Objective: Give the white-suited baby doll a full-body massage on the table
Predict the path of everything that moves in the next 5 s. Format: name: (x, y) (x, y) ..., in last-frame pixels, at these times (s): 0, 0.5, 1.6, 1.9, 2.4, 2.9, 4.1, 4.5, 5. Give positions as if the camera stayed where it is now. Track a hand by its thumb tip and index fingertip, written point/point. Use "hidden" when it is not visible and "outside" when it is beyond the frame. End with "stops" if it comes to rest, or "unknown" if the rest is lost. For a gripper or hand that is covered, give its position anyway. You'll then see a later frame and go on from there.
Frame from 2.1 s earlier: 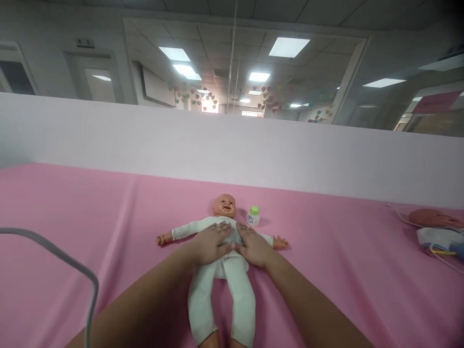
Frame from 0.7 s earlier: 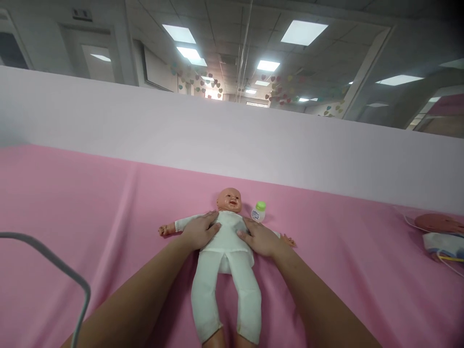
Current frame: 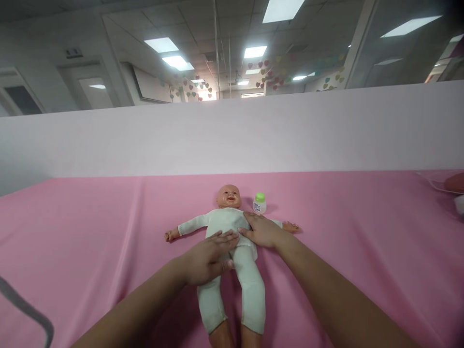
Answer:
left hand: (235, 263)/(243, 238) (223, 219)/(227, 210) (221, 221)/(221, 210) (222, 240)/(224, 226) (239, 250)/(240, 227) (222, 218)/(222, 208) (220, 218)/(220, 208) (205, 222)/(207, 217) (174, 233)/(175, 228)

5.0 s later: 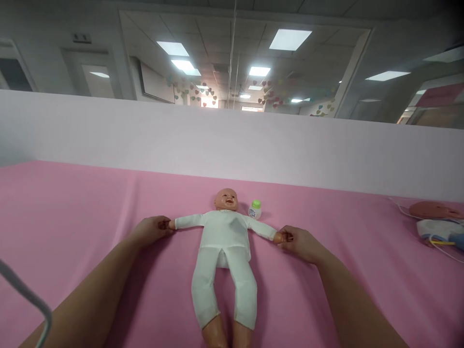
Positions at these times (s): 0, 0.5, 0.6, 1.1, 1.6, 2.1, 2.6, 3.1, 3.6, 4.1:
left hand: (170, 229)/(170, 225) (174, 219)/(173, 215) (175, 218)/(173, 215) (173, 222)/(173, 214) (174, 215)/(174, 216) (176, 220)/(175, 217) (174, 222)/(174, 215) (177, 217)/(174, 220) (173, 222)/(174, 215) (174, 213)/(171, 217)
right hand: (281, 244)/(280, 240) (280, 228)/(279, 224) (279, 228)/(278, 225) (278, 229)/(277, 225) (280, 224)/(276, 227) (277, 228)/(275, 227) (279, 227)/(276, 225) (276, 226)/(275, 228) (277, 227)/(274, 226) (275, 224)/(272, 229)

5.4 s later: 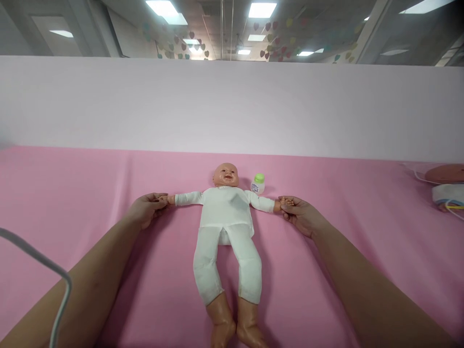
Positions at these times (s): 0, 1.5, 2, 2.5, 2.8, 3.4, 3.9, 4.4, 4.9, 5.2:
left hand: (169, 203)/(168, 196) (173, 201)/(168, 196) (198, 186)/(194, 174) (222, 205)/(227, 201) (187, 183)/(190, 185) (190, 186)/(186, 184) (213, 203)/(222, 190) unknown
right hand: (281, 205)/(281, 200) (281, 201)/(285, 195) (252, 194)/(253, 175) (234, 215)/(222, 212) (269, 185)/(274, 180) (274, 187)/(277, 186) (238, 216)/(224, 212) (257, 193)/(257, 183) (267, 196)/(270, 189) (258, 196)/(263, 183)

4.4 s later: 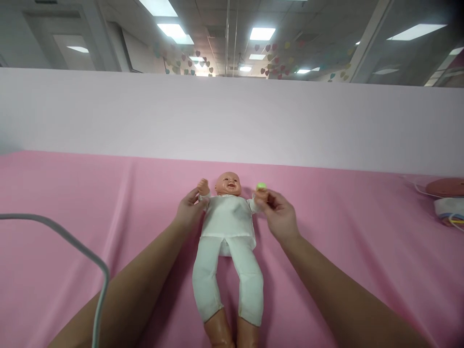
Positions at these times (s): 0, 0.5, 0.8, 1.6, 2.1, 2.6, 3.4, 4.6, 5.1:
right hand: (259, 202)/(259, 192) (269, 206)/(272, 199) (260, 205)/(265, 192) (253, 211)/(255, 198) (271, 202)/(277, 196) (251, 213)/(251, 199) (272, 199)/(276, 194) (246, 223)/(233, 217) (277, 197)/(281, 195)

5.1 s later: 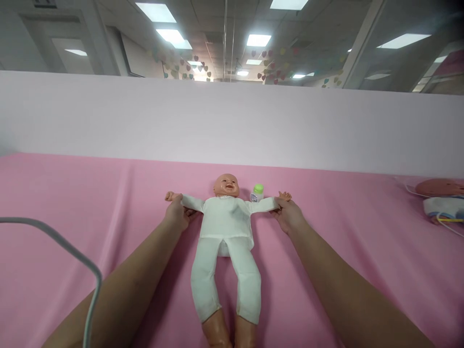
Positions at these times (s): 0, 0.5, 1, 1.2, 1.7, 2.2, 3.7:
left hand: (186, 195)/(187, 197) (188, 193)/(190, 195) (218, 214)/(222, 201) (218, 216)/(224, 204) (186, 195)/(187, 197) (196, 196)/(198, 195) (179, 201)/(172, 202)
right hand: (274, 198)/(278, 196) (268, 200)/(273, 192) (240, 225)/(229, 219) (239, 225)/(228, 219) (271, 199)/(273, 197) (265, 200)/(272, 190) (270, 204)/(280, 198)

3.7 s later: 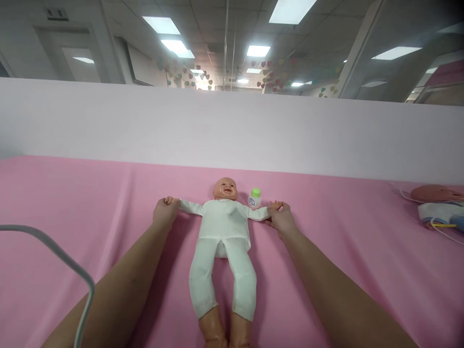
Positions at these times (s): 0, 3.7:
left hand: (180, 203)/(173, 204) (185, 255)/(187, 239)

